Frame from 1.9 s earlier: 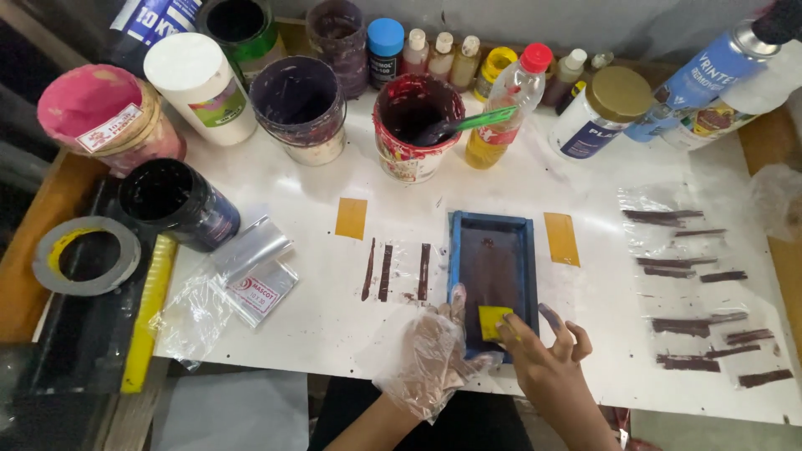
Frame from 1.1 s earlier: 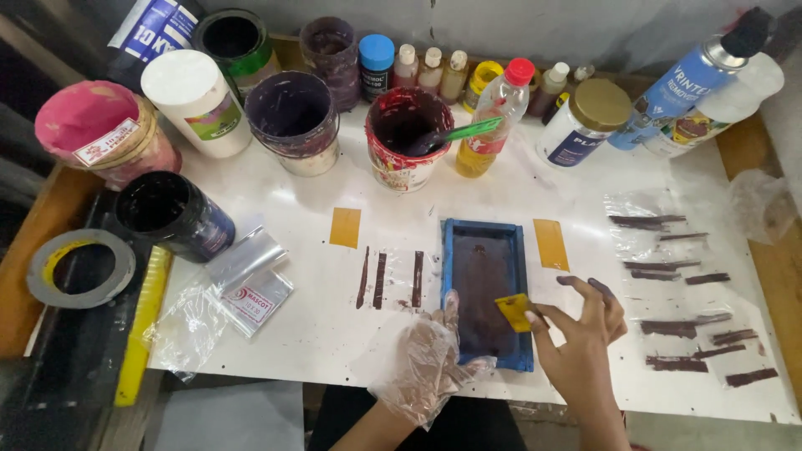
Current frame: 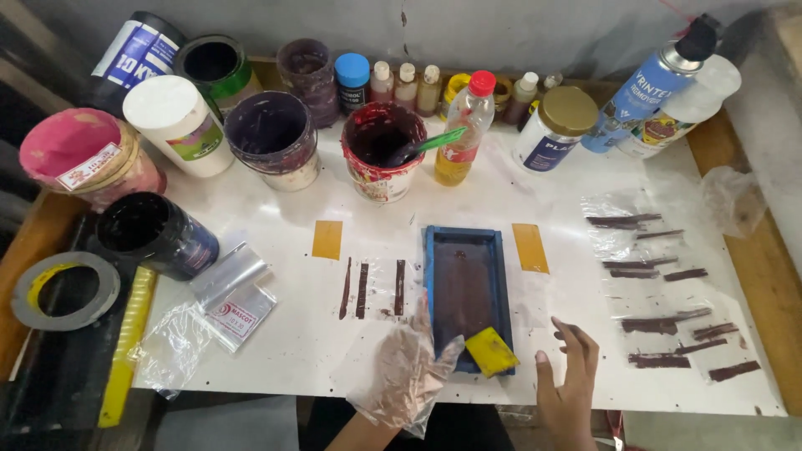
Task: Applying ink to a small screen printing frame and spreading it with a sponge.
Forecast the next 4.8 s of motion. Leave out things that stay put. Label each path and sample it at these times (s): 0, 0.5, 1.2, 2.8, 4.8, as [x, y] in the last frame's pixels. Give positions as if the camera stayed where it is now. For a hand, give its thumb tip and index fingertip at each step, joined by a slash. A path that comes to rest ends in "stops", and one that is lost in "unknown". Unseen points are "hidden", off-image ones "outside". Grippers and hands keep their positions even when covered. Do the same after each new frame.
blue screen printing frame: [467, 297] [467, 297] [466, 296] [581, 287] [631, 328]
yellow sponge squeegee: [491, 352] [491, 352] [491, 352] [592, 363] [638, 407]
left hand: [463, 337]/[424, 291] [447, 325]/[418, 288] [442, 365]/[413, 366] [449, 348]/[415, 298] [535, 351]/[543, 337]
right hand: [541, 352]/[553, 323] [503, 310]/[513, 294] [494, 301]/[506, 285] [615, 311]/[626, 305] [672, 356]/[684, 347]

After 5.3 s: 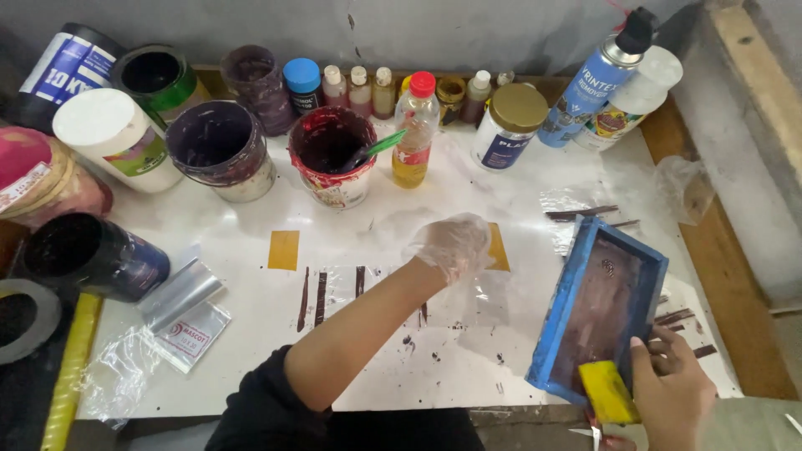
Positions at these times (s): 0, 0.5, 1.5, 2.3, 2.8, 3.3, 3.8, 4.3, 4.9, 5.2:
blue screen printing frame: [599, 313] [557, 316] [479, 291] [476, 290] [560, 301] [596, 312] [538, 310] [481, 291] stops
yellow sponge squeegee: [608, 392] [576, 388] [506, 347] [502, 341] [578, 366] [603, 388] [560, 377] [506, 345] stops
left hand: [476, 257]/[465, 250] [514, 251]/[488, 247] [458, 306]/[428, 263] [456, 305]/[426, 267] [477, 337]/[467, 307] [462, 320]/[460, 325] [483, 332]/[471, 327] [460, 328]/[430, 281] [456, 326]/[427, 287] [455, 329]/[430, 289]
right hand: [636, 341]/[649, 333] [597, 334]/[607, 322] [515, 296]/[518, 281] [511, 293]/[514, 280] [594, 314]/[608, 306] [632, 334]/[650, 325] [578, 322]/[590, 309] [517, 295]/[523, 280] [511, 296]/[518, 279] [510, 296]/[517, 280]

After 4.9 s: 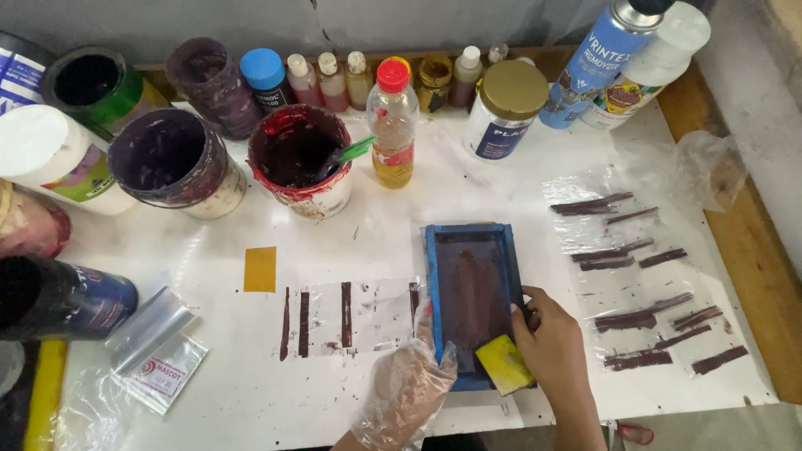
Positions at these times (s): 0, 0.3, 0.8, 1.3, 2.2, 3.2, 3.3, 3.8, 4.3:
yellow sponge squeegee: [505, 365] [505, 365] [505, 365] [505, 365] [506, 360] [478, 275] [471, 265] [475, 280] [479, 304]
left hand: [454, 346]/[421, 301] [454, 348]/[424, 302] [450, 344]/[423, 305] [451, 344]/[423, 306] [460, 388]/[441, 308] [494, 385]/[447, 311] [486, 385]/[441, 306] [492, 391]/[441, 309] [492, 388]/[445, 308]
right hand: [514, 310]/[521, 288] [513, 310]/[521, 289] [512, 310]/[520, 289] [512, 310]/[520, 288] [522, 390]/[516, 352] [497, 285]/[492, 270] [490, 270]/[483, 260] [503, 285]/[489, 270] [499, 328]/[485, 307]

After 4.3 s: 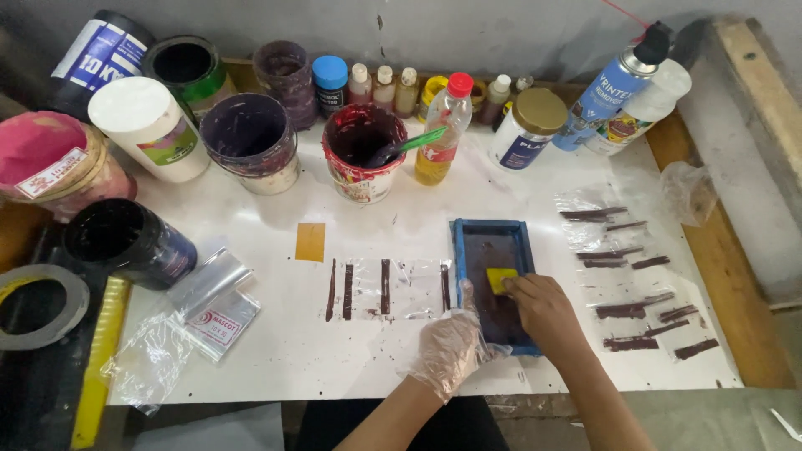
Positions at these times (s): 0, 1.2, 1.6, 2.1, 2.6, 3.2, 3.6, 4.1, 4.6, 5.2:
yellow sponge squeegee: [503, 281] [498, 271] [508, 303] [509, 318] [503, 246] [504, 278] [509, 306] [512, 300] [508, 320] [503, 283]
left hand: [513, 350]/[471, 284] [507, 353]/[467, 283] [503, 348]/[471, 288] [506, 350]/[469, 286] [496, 354]/[466, 287] [490, 367]/[482, 307] [511, 352]/[471, 286] [506, 339]/[469, 287] [462, 362]/[483, 322] [504, 355]/[466, 283]
right hand: [517, 304]/[506, 285] [523, 283]/[508, 272] [525, 329]/[512, 307] [535, 329]/[518, 322] [516, 253]/[512, 249] [528, 286]/[515, 277] [531, 334]/[514, 310] [534, 320]/[520, 305] [536, 340]/[513, 325] [522, 303]/[509, 289]

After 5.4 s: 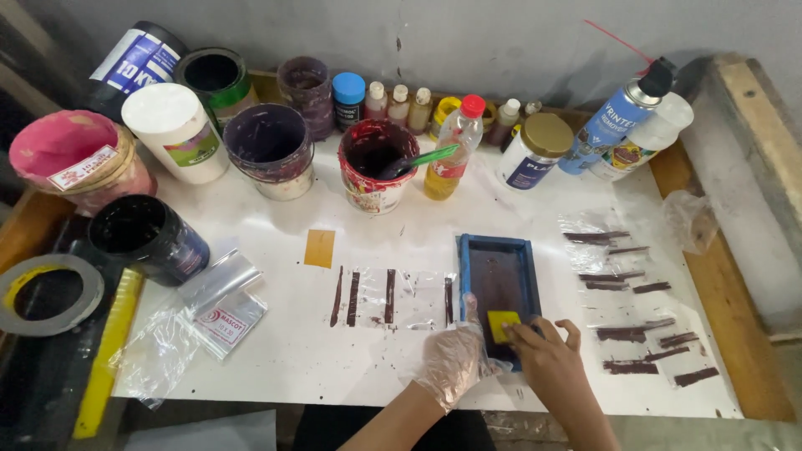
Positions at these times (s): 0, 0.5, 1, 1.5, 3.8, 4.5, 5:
yellow sponge squeegee: [504, 326] [512, 286] [505, 289] [507, 320] [521, 347] stops
left hand: [502, 361]/[471, 300] [508, 372]/[468, 296] [502, 362]/[468, 300] [511, 366]/[470, 299] [427, 387]/[483, 365] [499, 369]/[458, 312] [501, 368]/[459, 316]
right hand: [528, 353]/[509, 332] [528, 303]/[524, 294] [525, 295]/[517, 287] [526, 345]/[514, 327] [530, 374]/[525, 348] [533, 322]/[545, 305] [533, 319]/[544, 302]

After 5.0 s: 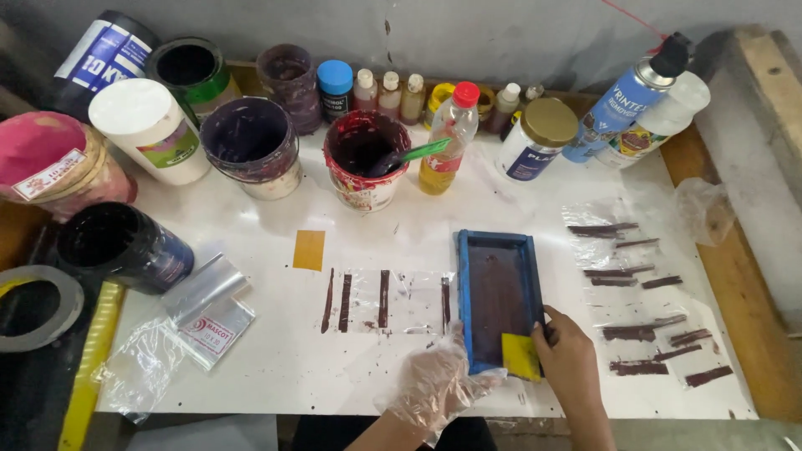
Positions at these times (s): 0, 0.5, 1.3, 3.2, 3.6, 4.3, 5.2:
blue screen printing frame: [501, 302] [510, 297] [626, 285] [562, 318] [501, 297] [498, 305] [497, 307]
yellow sponge squeegee: [521, 357] [532, 354] [636, 368] [579, 389] [521, 357] stops
left hand: [500, 379]/[456, 322] [441, 362]/[471, 359] [507, 388]/[469, 324] [479, 349]/[480, 323] [491, 358]/[458, 291] [496, 373]/[459, 303] [498, 371]/[462, 305]
right hand: [535, 326]/[546, 307] [546, 324]/[556, 304] [664, 330]/[678, 320] [604, 355]/[611, 336] [539, 327]/[548, 305] [535, 335]/[545, 313] [535, 332]/[544, 310]

